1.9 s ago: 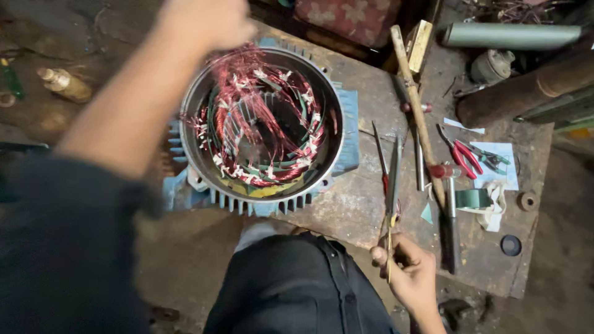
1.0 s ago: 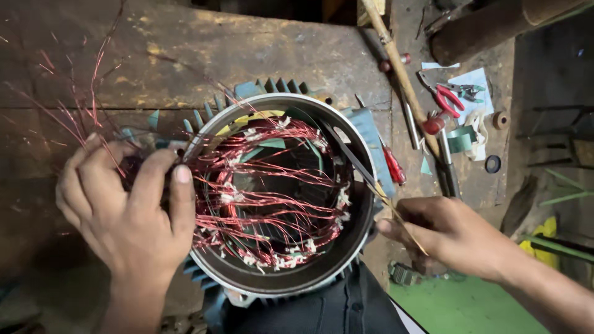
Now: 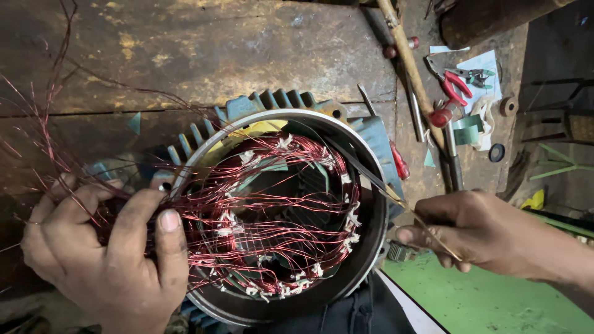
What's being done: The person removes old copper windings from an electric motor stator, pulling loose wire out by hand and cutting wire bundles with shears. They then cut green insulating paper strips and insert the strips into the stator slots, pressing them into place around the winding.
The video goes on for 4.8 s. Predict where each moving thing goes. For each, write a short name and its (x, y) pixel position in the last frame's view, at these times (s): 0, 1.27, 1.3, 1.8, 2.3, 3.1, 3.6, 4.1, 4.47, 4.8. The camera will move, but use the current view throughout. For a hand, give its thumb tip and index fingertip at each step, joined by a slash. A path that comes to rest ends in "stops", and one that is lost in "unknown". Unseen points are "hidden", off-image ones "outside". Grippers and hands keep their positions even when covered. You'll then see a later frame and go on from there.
large shears with brass handles: (388, 191) (380, 170) (379, 169) (383, 165) (378, 155) (362, 147) (354, 144) (414, 103) (371, 45) (365, 45)
left hand: (166, 220)/(151, 194) (276, 187)/(264, 133) (272, 191)/(262, 139) (262, 195)/(258, 157) (257, 201)/(257, 156) (269, 199)/(260, 159) (267, 201)/(259, 159) (293, 209)/(286, 168) (322, 198)/(328, 164) outside
right hand: (410, 238)/(432, 248) (413, 214)/(424, 204) (411, 212)/(428, 208) (416, 211)/(454, 204) (416, 191)/(449, 191) (403, 182)/(427, 181) (400, 178)/(426, 176) (414, 157)/(417, 155) (363, 98)/(352, 72) (361, 100)/(344, 94)

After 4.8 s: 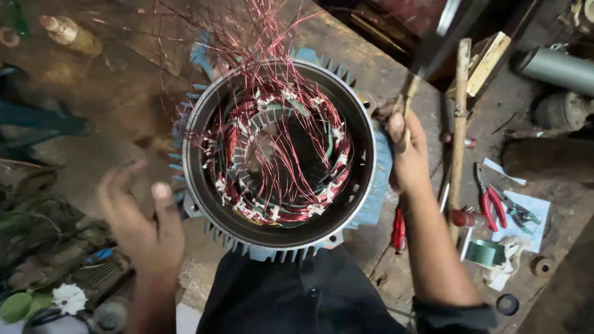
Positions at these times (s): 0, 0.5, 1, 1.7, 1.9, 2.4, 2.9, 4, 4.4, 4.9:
blue motor stator with copper windings: (280, 155) (278, 157) (300, 158) (303, 153) stops
large shears with brass handles: (415, 79) (454, 117) (408, 286) (420, 269) (419, 269) (406, 218) (414, 208) hidden hidden hidden
left hand: (165, 178)/(150, 160) (146, 191)/(172, 187) (218, 35)/(233, 67) (383, 110)/(379, 96) (325, 115)/(316, 104) (328, 225)/(342, 209) (379, 187)/(358, 166) (376, 271)/(355, 218) (377, 253)/(356, 204) (375, 250)/(357, 208)
right hand: (390, 116)/(382, 112) (391, 141)/(402, 131) (358, 260)/(375, 256) (396, 308)/(387, 302) (401, 303)/(393, 302) (400, 241)/(411, 246) (409, 224)/(419, 219) (364, 224)/(369, 186) (377, 238)/(378, 193) (378, 232)/(374, 202)

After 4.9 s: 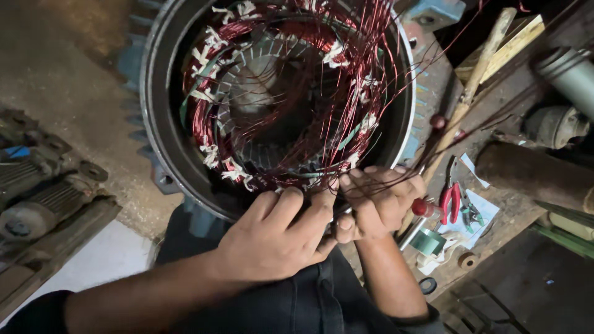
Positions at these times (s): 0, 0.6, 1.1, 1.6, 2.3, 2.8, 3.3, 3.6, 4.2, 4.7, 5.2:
large shears with brass handles: hidden hidden hidden hidden hidden hidden (378, 193) (378, 193) (378, 193) (381, 192) (384, 219)
green insulating paper strip: (427, 242) (427, 242) (427, 242) (427, 242) (427, 242) (427, 242) (427, 242) (427, 242) (429, 252) (359, 226) (384, 232)
left hand: (331, 232)/(326, 182) (332, 235)/(324, 183) (334, 235)/(325, 184) (329, 234)/(321, 192) (332, 232)/(332, 178) (326, 226)/(330, 178) (315, 258)/(315, 244) (303, 251)/(312, 245) (299, 271)/(305, 266) (355, 253)/(363, 236) (382, 258)/(396, 229)
right hand: (340, 215)/(346, 178) (336, 224)/(348, 175) (341, 222)/(354, 177) (375, 177)/(376, 153) (354, 202)/(356, 175) (357, 215)/(352, 181) (432, 217)/(432, 212) (355, 247)/(368, 235) (429, 252)/(448, 263) (400, 234)/(403, 228) (361, 246)/(362, 245)

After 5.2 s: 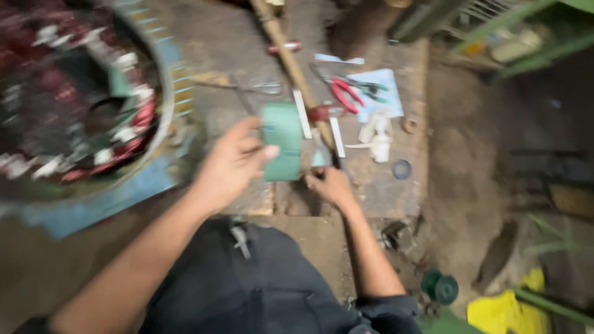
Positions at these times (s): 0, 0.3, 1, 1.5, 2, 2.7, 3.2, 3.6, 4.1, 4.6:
large shears with brass handles: (317, 148) (281, 204) (313, 199) (300, 171) (296, 167) (305, 186) (312, 176) (307, 171) (309, 193) (320, 166)
green insulating paper strip: (281, 141) (255, 109) (306, 102) (287, 106) (283, 103) (295, 119) (301, 146) (291, 154) (277, 138) (273, 137)
left hand: (273, 151)/(270, 125) (255, 127)/(256, 114) (298, 113)/(298, 102) (278, 123)/(244, 85) (282, 124)/(249, 86) (283, 140)/(281, 94) (285, 168)/(293, 124) (275, 178)/(288, 143) (248, 147)/(266, 122) (253, 153)/(262, 130)
right hand: (301, 175)/(305, 176) (285, 227)/(287, 219) (315, 234)/(293, 216) (311, 210)/(273, 195) (289, 201)/(277, 204) (300, 231)/(287, 212) (307, 214)/(290, 205) (297, 199)/(292, 204) (328, 220)/(300, 218) (310, 187)/(324, 189)

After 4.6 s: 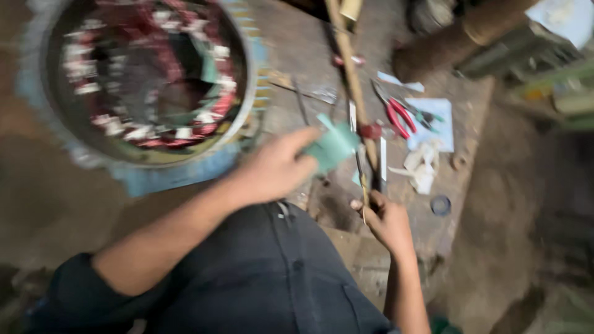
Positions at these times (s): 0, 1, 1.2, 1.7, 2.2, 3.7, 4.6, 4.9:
large shears with brass handles: (363, 184) (337, 172) stops
green insulating paper strip: (332, 148) (262, 75) (237, 65) (257, 35) (223, 44) (211, 24) outside (218, 10)
left hand: (312, 161)/(324, 140) (157, 115)/(163, 90) (152, 102)/(151, 82) (168, 115)/(159, 94) (162, 112)/(161, 90) (174, 94)/(173, 84) (172, 99)/(177, 85) (164, 101)/(175, 85)
right hand: (350, 203)/(362, 208) (273, 101)/(244, 83) (263, 84)/(226, 73) (263, 76)/(240, 64) (245, 80)/(215, 72) (230, 55)/(201, 46) (247, 45)/(219, 33) (242, 45)/(216, 36)

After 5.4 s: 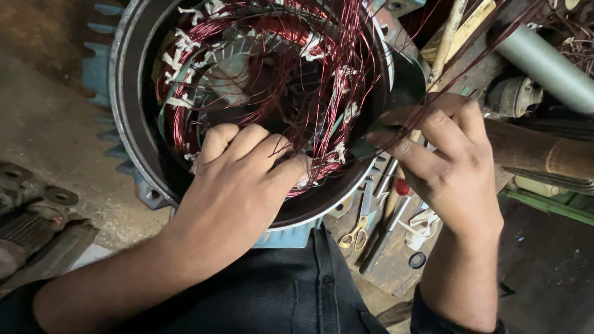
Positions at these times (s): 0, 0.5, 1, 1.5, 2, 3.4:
green insulating paper strip: (397, 104) (397, 105) (399, 104) (394, 106) (381, 101) (382, 110)
left hand: (283, 183)/(300, 160) (284, 182)/(299, 162) (284, 183)/(299, 160) (284, 183)/(298, 161) (286, 184)/(298, 162) (313, 173)/(308, 168)
right hand: (397, 154)/(373, 132) (396, 151)/(377, 132) (396, 151)/(375, 130) (391, 152)/(372, 133) (377, 154)/(356, 140) (356, 175)/(345, 156)

